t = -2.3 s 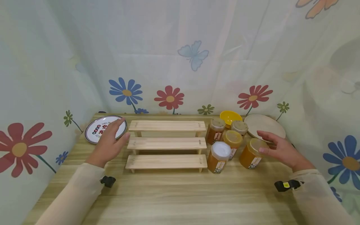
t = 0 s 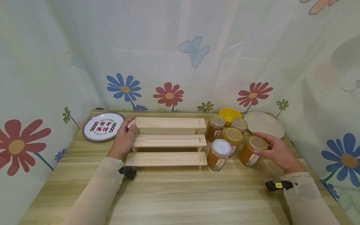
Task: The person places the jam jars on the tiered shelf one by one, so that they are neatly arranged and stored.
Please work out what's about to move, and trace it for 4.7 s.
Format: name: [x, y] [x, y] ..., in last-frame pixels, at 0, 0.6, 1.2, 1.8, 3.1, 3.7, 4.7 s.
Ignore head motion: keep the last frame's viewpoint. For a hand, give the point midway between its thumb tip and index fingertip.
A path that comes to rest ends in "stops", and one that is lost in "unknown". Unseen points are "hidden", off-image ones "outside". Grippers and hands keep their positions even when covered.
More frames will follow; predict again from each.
amber jam jar with yellow lid: [253, 151] [260, 144] [253, 132] [229, 124] [206, 115] [199, 113] [183, 111]
right hand: [248, 140] [255, 132] [249, 119] [224, 110] [201, 104] [194, 102] [178, 100]

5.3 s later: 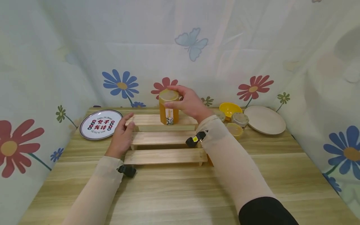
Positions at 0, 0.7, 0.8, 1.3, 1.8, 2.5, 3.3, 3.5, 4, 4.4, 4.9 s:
amber jam jar with yellow lid: [169, 108] [152, 107] [150, 107] [144, 107] stops
right hand: [162, 96] [145, 96] [143, 95] [137, 94] [135, 94] [147, 94] [204, 126] [210, 132] [215, 139] [215, 143] [215, 144]

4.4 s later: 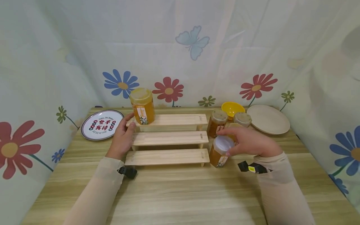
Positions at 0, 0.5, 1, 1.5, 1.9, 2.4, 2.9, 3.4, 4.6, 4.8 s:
amber jam jar with white lid: [221, 152] [221, 152] [223, 151] [222, 139] [216, 129] [212, 121] [210, 120] [208, 117] [198, 109] [197, 109]
right hand: [217, 143] [217, 145] [217, 145] [220, 133] [216, 121] [213, 115] [212, 111] [208, 108] [196, 96] [195, 96]

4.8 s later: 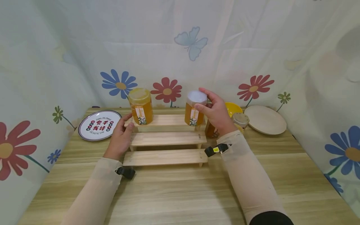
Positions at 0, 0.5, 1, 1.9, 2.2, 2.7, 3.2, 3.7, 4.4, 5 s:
amber jam jar with white lid: [196, 109] [192, 108] [190, 107] stops
right hand: [193, 96] [190, 96] [187, 95] [193, 96] [206, 103] [220, 114] [225, 119] [226, 127] [224, 131] [224, 132]

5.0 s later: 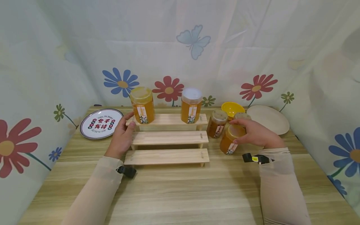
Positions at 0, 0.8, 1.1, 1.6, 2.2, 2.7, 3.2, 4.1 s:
orange jam jar with yellow lid: [232, 139] [231, 139] [228, 135] [213, 131] [207, 131] [206, 130] [203, 130] [194, 131]
right hand: [226, 132] [225, 131] [224, 127] [211, 124] [205, 122] [203, 120] [200, 119] [189, 121]

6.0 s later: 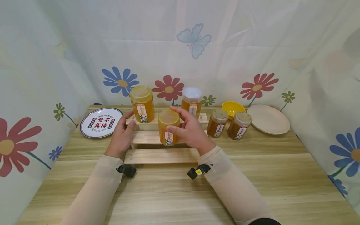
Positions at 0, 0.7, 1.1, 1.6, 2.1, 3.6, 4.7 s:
right hand: [165, 117] [165, 116] [166, 115] [188, 114] [228, 103] [235, 119] [233, 122]

